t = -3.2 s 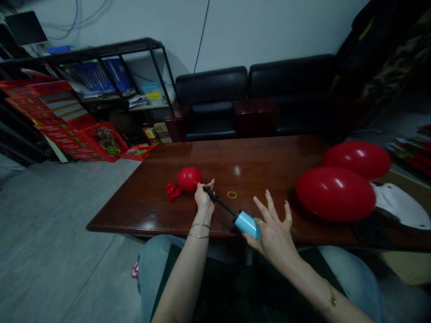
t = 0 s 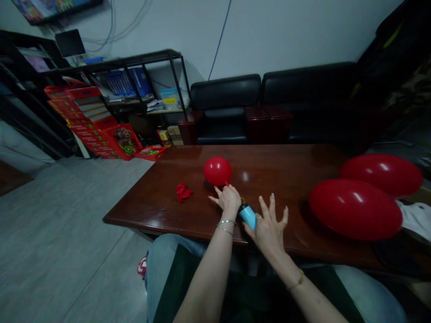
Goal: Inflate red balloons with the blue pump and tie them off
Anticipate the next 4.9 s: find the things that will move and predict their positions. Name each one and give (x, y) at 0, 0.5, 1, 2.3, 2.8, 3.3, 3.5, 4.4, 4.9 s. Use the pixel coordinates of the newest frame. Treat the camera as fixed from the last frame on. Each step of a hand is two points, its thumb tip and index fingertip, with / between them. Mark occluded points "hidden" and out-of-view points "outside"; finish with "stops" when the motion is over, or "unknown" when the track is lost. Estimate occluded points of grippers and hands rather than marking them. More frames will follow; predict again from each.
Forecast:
red balloon: (218, 171) (214, 170) (210, 170) (211, 171) (209, 168) (209, 168) (212, 169) (213, 172) (204, 171)
blue hand pump with black nozzle: (249, 217) (253, 221) (258, 231) (247, 214) (254, 221) (261, 235) (262, 232) (253, 220) (266, 244)
left hand: (230, 186)/(233, 191) (229, 185)/(231, 190) (222, 182)/(225, 188) (223, 183)/(228, 188) (223, 182)/(229, 187) (220, 184)/(223, 187) (225, 185)/(228, 189) (229, 189)/(234, 193) (220, 187)/(227, 191)
right hand: (248, 220)/(252, 218) (252, 222)/(256, 221) (255, 232)/(261, 230) (246, 218)/(251, 216) (253, 222)/(257, 223) (259, 234)/(263, 234) (259, 229)/(263, 231) (252, 222)/(255, 222) (264, 240)/(268, 239)

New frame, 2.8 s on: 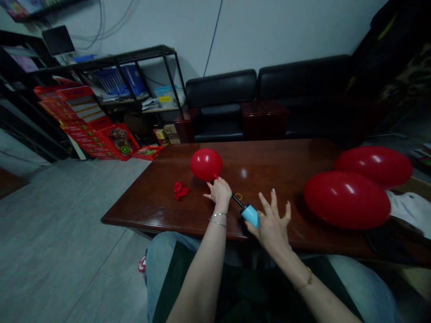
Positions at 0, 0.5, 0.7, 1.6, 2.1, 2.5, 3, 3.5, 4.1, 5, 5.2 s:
red balloon: (206, 165) (206, 166) (209, 167) (210, 169) (200, 169) (213, 167) (198, 172) (210, 168) (211, 168) (206, 169) (220, 171)
blue hand pump with black nozzle: (251, 216) (258, 229) (259, 226) (250, 215) (262, 237) (249, 217) (262, 231) (258, 227) (253, 218) (255, 226) (249, 221)
left hand: (220, 179)/(226, 184) (217, 181)/(220, 184) (222, 182)/(225, 186) (226, 185)/(231, 190) (217, 184)/(224, 188) (225, 186)/(233, 191) (214, 184)/(223, 188) (222, 185)/(230, 190) (228, 185)/(235, 191) (225, 185)/(232, 190) (229, 188)/(236, 194)
right hand: (250, 217)/(254, 217) (256, 229)/(260, 228) (256, 224)/(260, 226) (249, 217)/(252, 217) (261, 234)/(264, 233) (248, 219)/(252, 219) (259, 230)/(263, 230) (255, 229)/(261, 228) (253, 221)/(256, 222) (255, 226)/(258, 228) (250, 221)/(253, 223)

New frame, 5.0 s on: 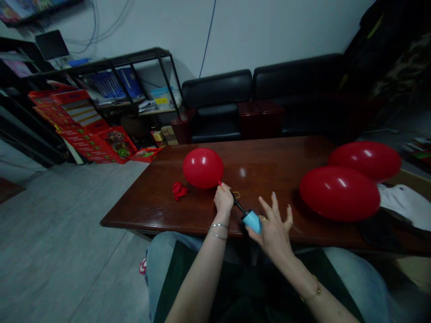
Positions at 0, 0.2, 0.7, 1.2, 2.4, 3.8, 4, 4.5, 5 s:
red balloon: (203, 169) (217, 170) (201, 169) (210, 166) (210, 168) (270, 175) (270, 176) (275, 170) (275, 181)
blue hand pump with black nozzle: (253, 223) (247, 218) (267, 242) (246, 217) (249, 218) (205, 224) (204, 227) (189, 230) (186, 216)
left hand: (222, 184)/(230, 189) (226, 186)/(234, 192) (215, 181)/(223, 185) (223, 184)/(231, 190) (227, 182)/(235, 188) (246, 204)/(242, 206) (246, 207)/(241, 206) (237, 206)/(231, 202) (216, 184)/(214, 187)
right hand: (252, 223)/(255, 224) (247, 218)/(250, 220) (263, 243)/(268, 240) (245, 217)/(248, 218) (246, 218)/(250, 218) (251, 194)/(246, 192) (249, 194)/(247, 194) (251, 191)/(251, 192) (251, 197)/(253, 199)

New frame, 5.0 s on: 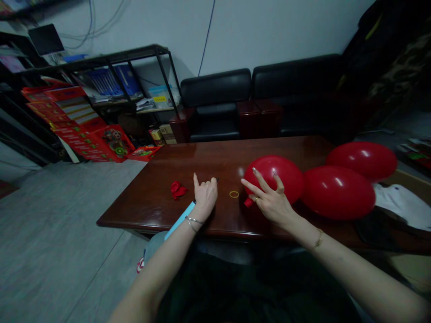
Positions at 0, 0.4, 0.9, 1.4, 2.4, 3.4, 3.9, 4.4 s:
red balloon: (274, 180) (272, 182) (269, 182) (265, 181) (270, 182) (272, 183) (275, 184) (270, 184)
blue hand pump with black nozzle: (185, 215) (184, 210) (185, 203) (187, 199) stops
left hand: (215, 183)/(213, 186) (207, 179)/(206, 174) (202, 176)/(202, 170) (207, 170)/(201, 167) (247, 201)/(242, 185) (246, 200)/(249, 206) (248, 196)/(249, 192) (239, 196)/(242, 194)
right hand: (251, 196)/(252, 198) (249, 198)/(250, 201) (247, 198)/(247, 201) (250, 196)/(244, 197) (249, 191)/(245, 191) (249, 197)/(247, 192) (248, 193)/(247, 191) (244, 194)/(242, 191)

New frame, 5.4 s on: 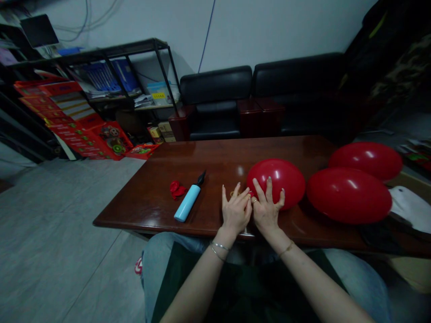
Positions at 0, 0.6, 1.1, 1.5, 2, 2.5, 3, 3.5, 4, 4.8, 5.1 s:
red balloon: (276, 185) (277, 184) (276, 184) (273, 184) (274, 183) (275, 183) (271, 183) (277, 185) (274, 192) (275, 201) (275, 201)
left hand: (249, 201)/(254, 196) (247, 202)/(253, 191) (250, 203)/(255, 194) (248, 200)/(245, 201) (246, 195)/(250, 194) (248, 201)/(253, 192) (246, 200)/(244, 201) (250, 202)/(250, 207) (244, 201)/(247, 209) (246, 219)/(246, 232) (243, 215)/(243, 231)
right hand: (250, 197)/(248, 194) (252, 195)/(248, 192) (253, 196)/(249, 193) (249, 198)/(248, 197) (250, 198)/(247, 192) (252, 195)/(248, 192) (250, 201)/(247, 197) (253, 201)/(250, 194) (250, 206)/(245, 199) (251, 219)/(244, 211) (252, 219)/(248, 217)

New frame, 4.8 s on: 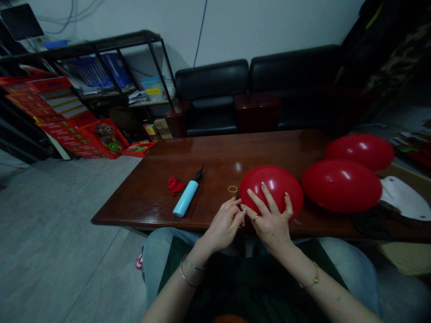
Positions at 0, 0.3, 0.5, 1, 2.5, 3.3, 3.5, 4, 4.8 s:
red balloon: (271, 193) (272, 193) (272, 191) (275, 190) stops
left hand: (243, 211)/(244, 224) (241, 207)/(241, 223) (244, 209)/(243, 222) (225, 195)/(225, 192) (234, 189)/(233, 187) (232, 183)/(233, 182) (230, 183)/(232, 180) (226, 182)/(225, 185) (233, 200)/(233, 201)
right hand: (248, 211)/(242, 204) (250, 211)/(245, 209) (251, 210)/(246, 208) (257, 206)/(251, 205) stops

